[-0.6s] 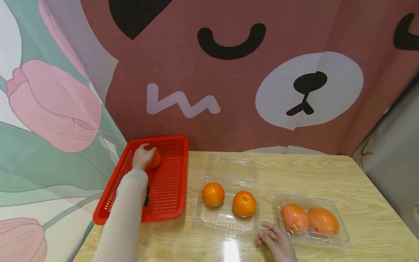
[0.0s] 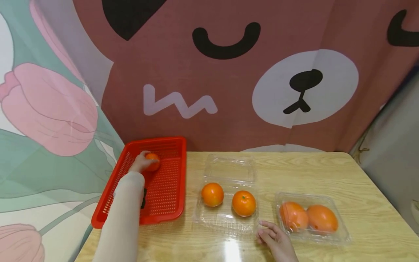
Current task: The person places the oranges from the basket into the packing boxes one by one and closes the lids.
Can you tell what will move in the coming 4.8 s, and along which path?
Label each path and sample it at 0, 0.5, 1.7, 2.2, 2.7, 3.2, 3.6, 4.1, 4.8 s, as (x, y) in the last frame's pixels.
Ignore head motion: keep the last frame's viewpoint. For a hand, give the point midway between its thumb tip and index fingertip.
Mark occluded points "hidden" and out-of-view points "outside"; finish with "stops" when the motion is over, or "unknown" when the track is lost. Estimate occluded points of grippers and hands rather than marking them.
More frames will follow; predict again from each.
orange: (152, 162) (157, 159) (181, 153) (199, 173) (217, 200) (224, 212) (227, 215) stops
left hand: (155, 157) (162, 155) (188, 150) (205, 170) (223, 200) (229, 213) (233, 210) (235, 177) (218, 153)

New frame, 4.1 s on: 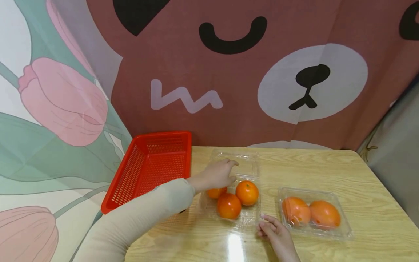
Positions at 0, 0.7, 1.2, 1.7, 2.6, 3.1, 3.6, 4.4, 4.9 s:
left hand: (239, 171) (222, 148) (219, 151) unknown
right hand: (263, 220) (263, 220) (263, 219) (263, 220) (266, 221) (272, 217) stops

